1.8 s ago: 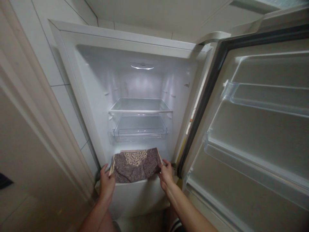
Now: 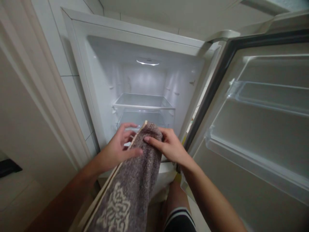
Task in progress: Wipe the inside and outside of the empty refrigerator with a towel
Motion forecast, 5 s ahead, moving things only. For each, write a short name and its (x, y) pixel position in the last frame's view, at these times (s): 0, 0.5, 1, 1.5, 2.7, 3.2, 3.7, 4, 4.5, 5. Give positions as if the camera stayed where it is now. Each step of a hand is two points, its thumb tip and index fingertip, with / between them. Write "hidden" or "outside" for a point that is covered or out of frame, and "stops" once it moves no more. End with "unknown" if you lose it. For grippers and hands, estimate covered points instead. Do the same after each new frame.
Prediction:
brown patterned towel: (129, 184) (142, 154) (143, 187) (145, 179) (111, 173) (109, 162) (118, 163) (126, 165) (131, 191) (136, 175)
left hand: (144, 153)/(141, 133) (122, 150)/(120, 147) (136, 148)/(135, 140) (147, 151)/(148, 149) (69, 118)/(64, 118) (60, 120)/(54, 127) (73, 133)/(70, 136) (117, 149)/(116, 147) (130, 153)/(131, 149) (130, 158)/(140, 142)
right hand: (144, 137)/(144, 137) (160, 139)/(158, 127) (143, 151)/(145, 150) (147, 152)/(146, 153) (151, 163)/(150, 160) (157, 153)/(162, 159) (154, 131)/(155, 132) (125, 145)/(128, 136) (133, 151)/(132, 142) (134, 153)/(135, 143)

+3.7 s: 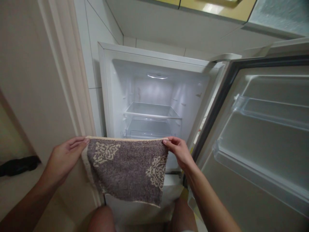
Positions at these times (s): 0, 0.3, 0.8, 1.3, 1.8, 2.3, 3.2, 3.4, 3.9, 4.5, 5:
brown patterned towel: (128, 169) (136, 171) (139, 198) (144, 182) (153, 181) (139, 182) (144, 178) (141, 168) (142, 165) (139, 155) (142, 163)
left hand: (92, 137)/(89, 139) (129, 154)/(127, 153) (140, 159)/(140, 155) (139, 165)/(149, 149) (141, 187)/(139, 177) (133, 162)/(126, 165) (127, 158)/(133, 160) (125, 158)/(120, 151) (135, 155)/(129, 139) (130, 148)/(127, 138) (137, 145)/(135, 147)
right hand: (162, 139)/(163, 141) (136, 151)/(139, 143) (142, 158)/(142, 149) (143, 159)/(145, 150) (162, 157)/(163, 150) (166, 156)/(164, 150) (149, 154)/(154, 141) (148, 160)/(157, 139) (150, 157)/(155, 135) (153, 148)/(153, 134) (153, 160)/(152, 144)

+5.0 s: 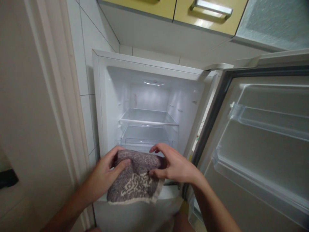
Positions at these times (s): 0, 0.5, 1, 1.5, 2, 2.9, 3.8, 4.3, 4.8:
brown patterned towel: (137, 177) (145, 173) (140, 185) (139, 184) (154, 187) (145, 163) (152, 162) (141, 161) (131, 160)
left hand: (131, 156)/(129, 158) (133, 168)/(129, 159) (134, 171)/(126, 166) (135, 172)/(129, 160) (135, 174)/(139, 168) (127, 187)/(123, 185) (126, 182)/(132, 170) (122, 181)/(133, 173) (122, 180)/(130, 175)
right hand: (149, 173)/(148, 154) (151, 172)/(152, 153) (157, 176)/(159, 173) (157, 175)/(162, 173) (158, 165)/(166, 156) (143, 179)/(142, 170) (147, 154)/(150, 153) unknown

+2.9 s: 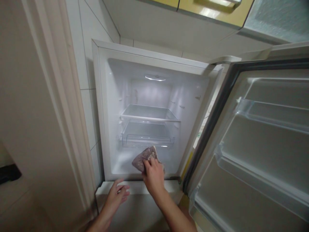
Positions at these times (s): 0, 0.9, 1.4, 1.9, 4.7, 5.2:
brown patterned towel: (146, 159) (153, 158) (142, 157) (132, 156) hidden hidden
left hand: (129, 182)/(125, 180) (128, 177)/(133, 166) (123, 176)/(134, 168) (124, 175)/(132, 170) (120, 197)/(127, 179) (119, 187)/(126, 183)
right hand: (144, 174)/(143, 166) (148, 150)/(151, 149) unknown

